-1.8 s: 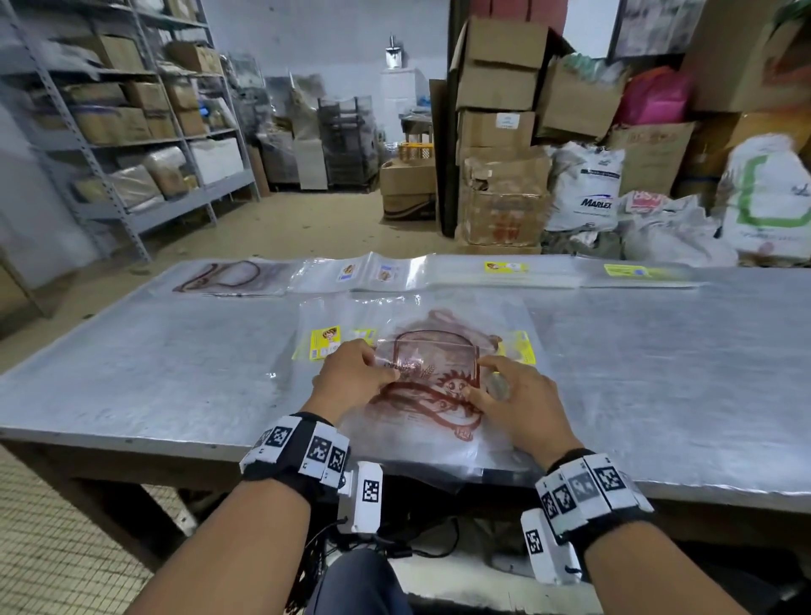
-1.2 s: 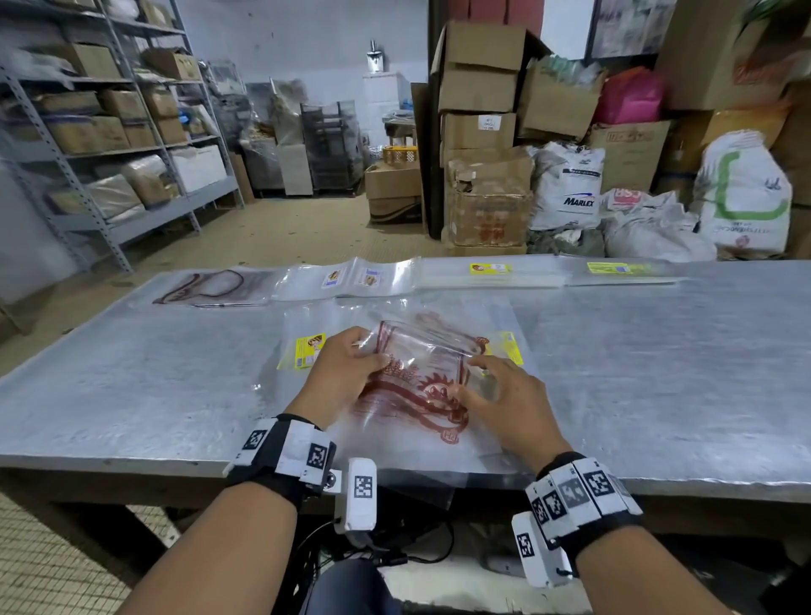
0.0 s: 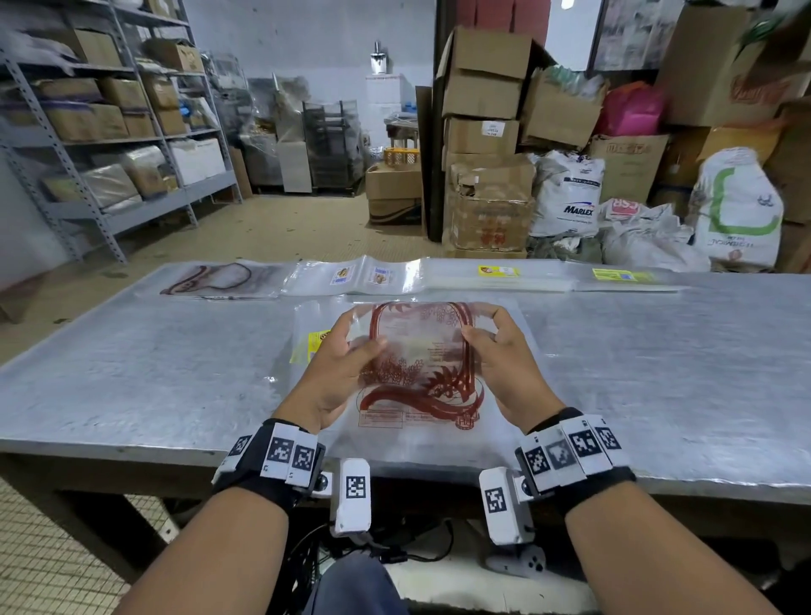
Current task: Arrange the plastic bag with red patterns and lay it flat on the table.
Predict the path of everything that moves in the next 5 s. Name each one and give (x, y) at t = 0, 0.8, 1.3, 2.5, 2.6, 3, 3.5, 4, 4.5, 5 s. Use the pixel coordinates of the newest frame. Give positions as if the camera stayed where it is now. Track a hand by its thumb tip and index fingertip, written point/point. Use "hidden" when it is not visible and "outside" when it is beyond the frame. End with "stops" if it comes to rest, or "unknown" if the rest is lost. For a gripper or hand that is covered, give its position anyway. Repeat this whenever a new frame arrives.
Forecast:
stack of clear plastic bags with red patterns: (422, 372) (342, 388) (322, 394) (327, 392) (328, 392) (326, 391) (325, 386) (322, 385) (315, 385) (316, 403)
clear plastic bag with red pattern: hidden (437, 354) (437, 354) (416, 358) (418, 358) (422, 356) (421, 348) (414, 291) (322, 280) (325, 342)
left hand: (386, 345)/(375, 311) (312, 365)/(295, 315) (289, 369)/(273, 325) (294, 363)/(280, 323) (294, 361)/(280, 321) (293, 363)/(279, 322) (291, 362)/(276, 322) (293, 357)/(272, 317) (290, 363)/(274, 323) (279, 357)/(269, 323)
right hand: (467, 324)/(464, 311) (444, 376)/(453, 355) (419, 373)/(441, 346) (444, 369)/(445, 374) (448, 380)/(453, 378) (456, 352)/(474, 349) (434, 360)/(464, 360) (451, 299)/(443, 293) (346, 267)/(347, 256) (337, 332)/(356, 333)

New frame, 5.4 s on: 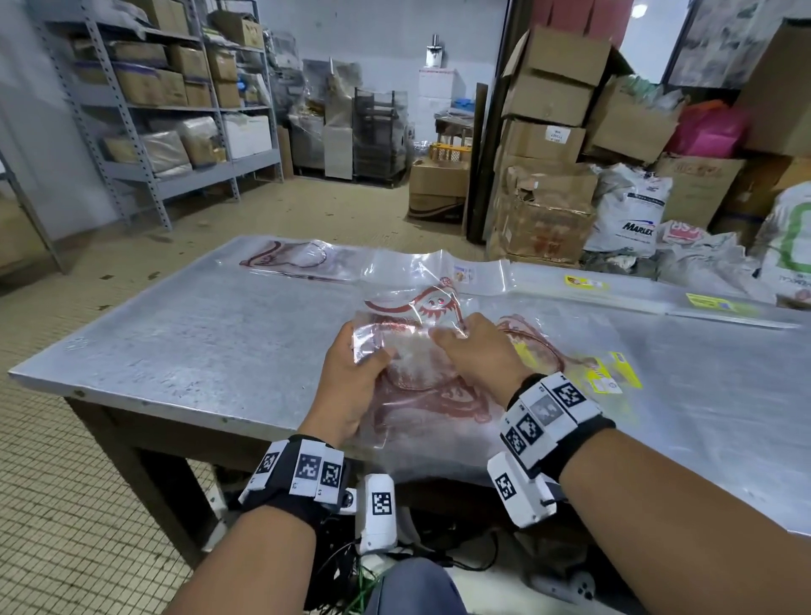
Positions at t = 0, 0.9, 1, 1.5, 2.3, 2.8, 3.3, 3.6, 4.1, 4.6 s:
stack of clear plastic bags with red patterns: (427, 399) (424, 380) (423, 379) (426, 378) (425, 377) (425, 375) (425, 376) (427, 376) (426, 377) (414, 390)
loose clear plastic bags with red patterns: (530, 349) (530, 349) (530, 349) (543, 356) (538, 304) (562, 343) (559, 348) (561, 332) (548, 242) (442, 311)
left hand: (396, 349)/(386, 318) (390, 349)/(379, 313) (390, 349)/(378, 313) (390, 350)/(377, 314) (391, 350)/(380, 314) (391, 350)/(376, 312) (391, 349)/(379, 311) (392, 349)/(380, 312) (393, 350)/(383, 314) (392, 348)/(393, 335)
right hand: (434, 324)/(456, 329) (493, 355)/(518, 343) (495, 366)/(516, 351) (526, 355)/(575, 379) (549, 298)/(549, 297) (554, 335)/(554, 290) (551, 329)/(562, 329) (549, 311)/(548, 293) (536, 214)/(524, 184) (465, 294)/(461, 272)

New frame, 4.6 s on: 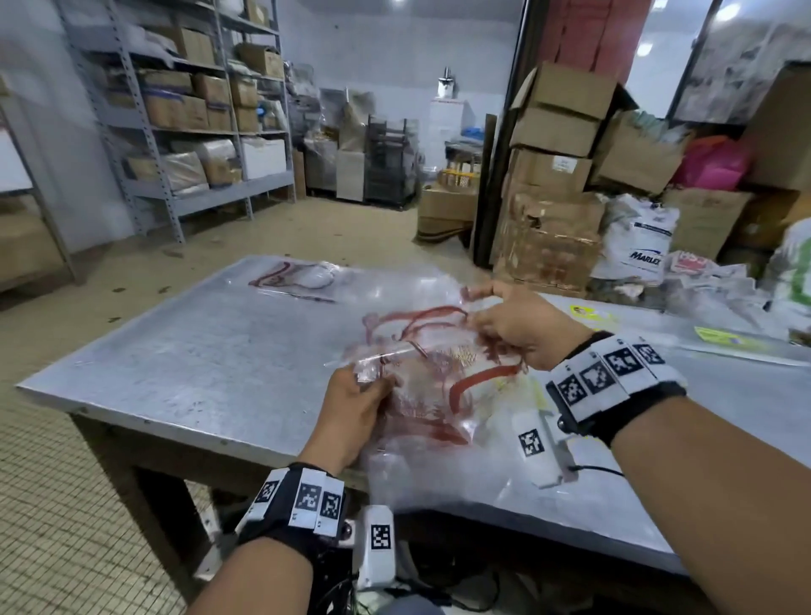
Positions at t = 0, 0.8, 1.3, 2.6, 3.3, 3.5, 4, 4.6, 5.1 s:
stack of clear plastic bags with red patterns: (416, 418) (414, 427) (431, 420) (538, 394) (441, 417) (422, 423) (420, 420) (433, 407) (433, 384)
loose clear plastic bags with red patterns: (441, 355) (467, 418) (451, 401) hidden hidden hidden hidden hidden hidden
left hand: (395, 375)/(396, 362) (410, 382)/(389, 346) (407, 375)/(403, 361) (498, 347)/(464, 304) (401, 360)/(391, 353) (362, 364)/(372, 368) (389, 368)/(383, 342) (460, 362)/(491, 328) (455, 329)/(493, 337)
right hand: (469, 324)/(465, 301) (476, 361)/(477, 360) (478, 339)/(468, 326) (620, 308)/(618, 319) (487, 324)/(483, 346) (464, 337)/(470, 358) (452, 340)/(456, 339) (510, 307)/(471, 256) (521, 336)/(515, 291)

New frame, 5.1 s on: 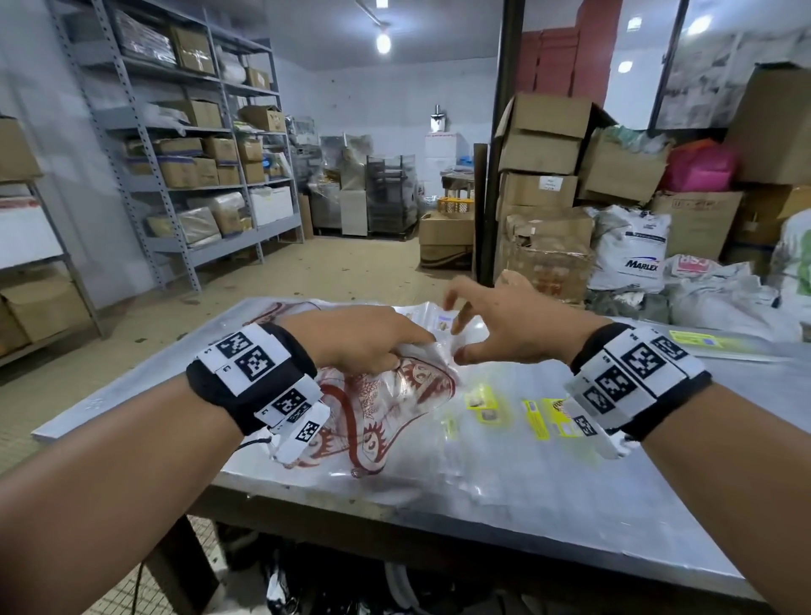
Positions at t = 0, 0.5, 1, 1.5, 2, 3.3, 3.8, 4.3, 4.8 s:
stack of clear plastic bags with red patterns: (380, 403) (340, 366) (269, 359) (248, 353) (239, 359) (224, 360) (221, 369) (219, 369) (216, 361)
left hand: (397, 353)/(434, 357) (347, 333)/(349, 323) (197, 351)/(198, 344) (168, 337)/(169, 336) (153, 350)/(152, 346) (133, 365)/(132, 361) (129, 372)/(123, 367) (134, 372)/(136, 374) (132, 364)/(134, 362)
right hand: (454, 354)/(448, 314) (401, 319)/(413, 321) (337, 316)/(348, 320) (317, 310)/(326, 313) (308, 319)/(319, 321) (307, 330)/(314, 308) (300, 329)/(304, 318) stops

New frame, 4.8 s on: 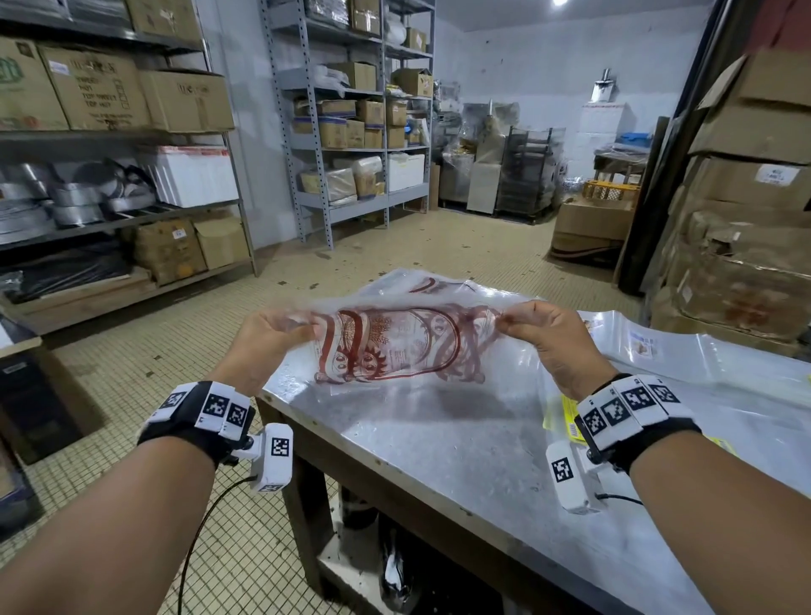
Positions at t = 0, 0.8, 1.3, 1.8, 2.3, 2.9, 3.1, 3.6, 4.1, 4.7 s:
left hand: (323, 328)/(323, 325) (321, 334)/(319, 322) (329, 335)/(329, 321) (341, 325)/(337, 305) (342, 321)/(339, 311) (348, 326)/(340, 312) (344, 319)/(337, 311) (331, 310)/(328, 310) (328, 319)/(328, 326) (327, 316)/(320, 317)

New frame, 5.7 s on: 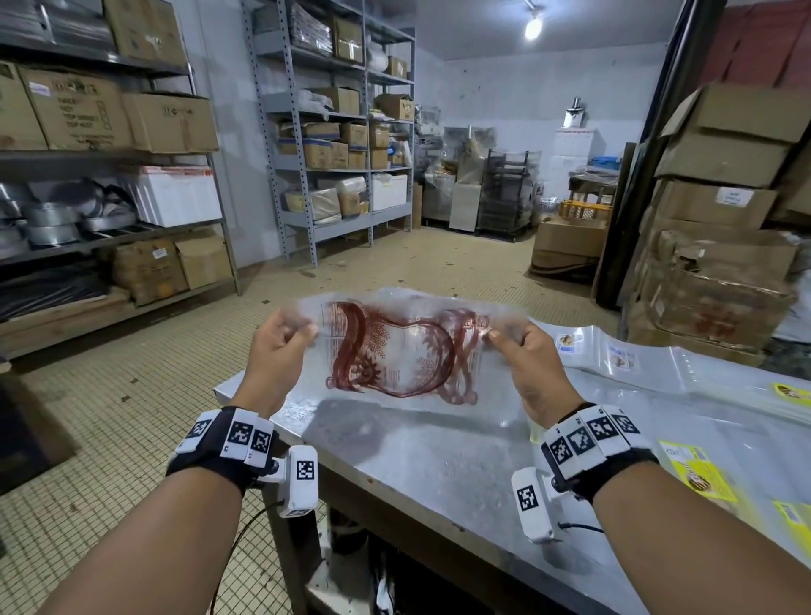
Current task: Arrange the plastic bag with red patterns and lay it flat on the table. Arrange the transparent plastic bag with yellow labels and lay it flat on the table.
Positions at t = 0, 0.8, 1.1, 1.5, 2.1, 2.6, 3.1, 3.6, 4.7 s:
stack of clear plastic bags with red patterns: (403, 353) (402, 364) (404, 365) (403, 367) (418, 275) (440, 286) (442, 309) stops
left hand: (314, 329)/(310, 328) (313, 329)/(311, 325) (311, 338)/(313, 331) (304, 351)/(304, 346) (336, 249)/(332, 234) (382, 255)/(380, 241) (392, 278)/(393, 265) (400, 271)/(393, 263) (700, 573)/(637, 493)
right hand: (488, 329)/(489, 327) (490, 340)/(490, 330) (495, 349)/(492, 343) (497, 350)/(499, 345) (507, 265)/(515, 258) (503, 279)/(509, 272) (498, 303)/(504, 293) (504, 291)/(516, 286) (776, 575)/(799, 561)

